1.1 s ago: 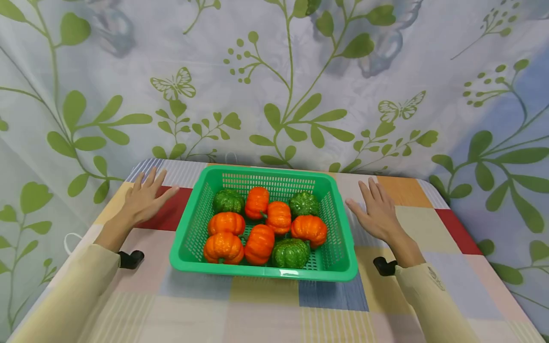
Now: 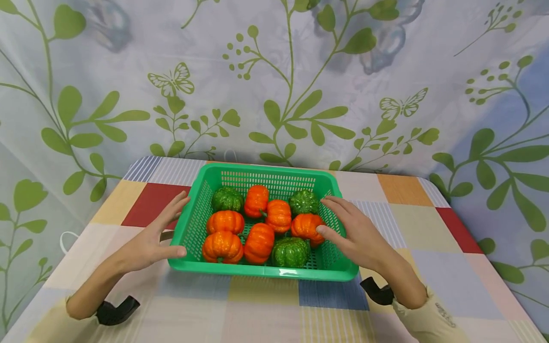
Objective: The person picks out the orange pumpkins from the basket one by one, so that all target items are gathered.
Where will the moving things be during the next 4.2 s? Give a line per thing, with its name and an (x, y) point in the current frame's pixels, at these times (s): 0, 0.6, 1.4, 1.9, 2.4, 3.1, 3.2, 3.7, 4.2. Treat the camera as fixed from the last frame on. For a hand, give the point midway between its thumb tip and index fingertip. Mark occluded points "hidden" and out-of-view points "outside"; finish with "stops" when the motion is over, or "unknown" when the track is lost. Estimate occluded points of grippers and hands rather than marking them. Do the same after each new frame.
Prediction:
small orange pumpkin: (307, 229) (307, 229) (307, 229) (304, 227) (304, 227) (305, 223) (307, 222) (315, 219) (319, 219)
left hand: (190, 223) (196, 236) stops
right hand: (324, 215) (306, 222) (305, 227) (309, 229) (308, 229) (310, 227) (311, 226) (315, 222) (323, 217)

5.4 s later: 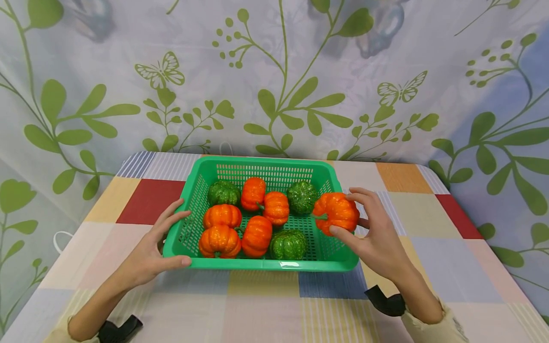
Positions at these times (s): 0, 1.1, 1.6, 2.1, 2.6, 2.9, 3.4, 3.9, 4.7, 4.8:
small orange pumpkin: (335, 214) (364, 216) (375, 211) (379, 207) (375, 207) (372, 209) stops
right hand: (342, 214) (373, 213) (387, 207) (394, 202) (386, 200) (384, 202) (385, 203) (385, 202) (393, 204) (389, 205)

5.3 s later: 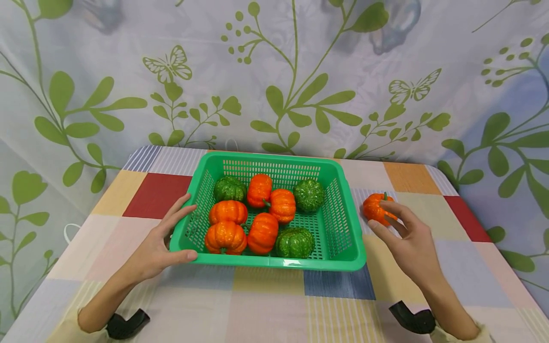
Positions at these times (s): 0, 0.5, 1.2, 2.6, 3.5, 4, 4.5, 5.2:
small orange pumpkin: (262, 233) (262, 233) (262, 233) (262, 233) (261, 236) (260, 236) (257, 235) (257, 221)
right hand: (379, 215) (356, 220) (317, 223) (258, 226) (261, 233) (261, 233) (258, 230) (264, 219)

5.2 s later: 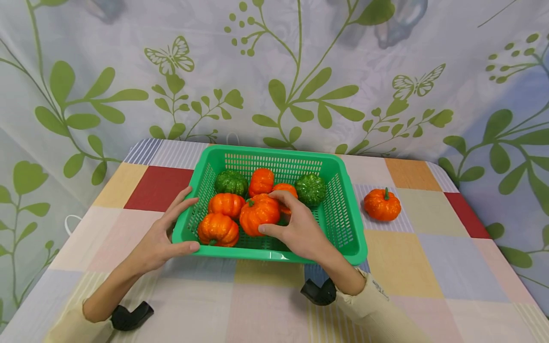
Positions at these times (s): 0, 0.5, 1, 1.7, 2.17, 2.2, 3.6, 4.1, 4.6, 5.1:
small orange pumpkin: (259, 215) (260, 214) (272, 213) (296, 219) (316, 222) (318, 222) (394, 230) (419, 226) (429, 213) (420, 208)
right hand: (265, 213) (267, 211) (281, 205) (304, 216) (323, 219) (325, 220) (406, 231) (432, 226) (440, 213) (432, 208)

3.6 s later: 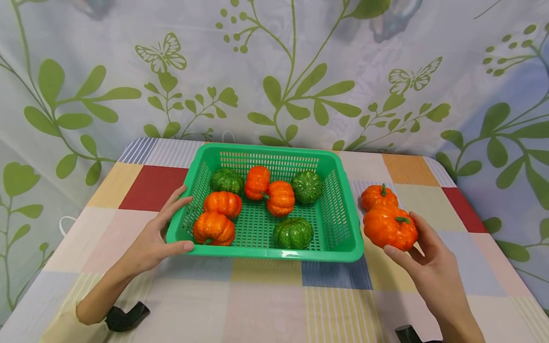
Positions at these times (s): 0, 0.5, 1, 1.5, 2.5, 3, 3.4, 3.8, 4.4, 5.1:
small orange pumpkin: (390, 228) (416, 222) (426, 209) (416, 203) stops
right hand: (403, 228) (429, 223) (438, 209) (429, 204) (429, 204) (433, 214) (436, 212) (421, 210) (378, 211) (333, 221)

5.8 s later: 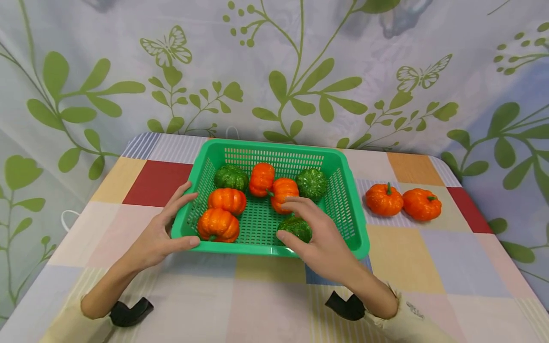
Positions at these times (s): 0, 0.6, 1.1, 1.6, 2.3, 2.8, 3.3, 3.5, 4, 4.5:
small orange pumpkin: (218, 226) (218, 226) (218, 226) (218, 224) (219, 224) (217, 218) (216, 218) (217, 212) (217, 208) (221, 204)
right hand: (280, 222) (233, 219) (213, 217) (218, 219) (223, 218) (220, 214) (222, 209) (224, 204) (226, 202) (229, 192)

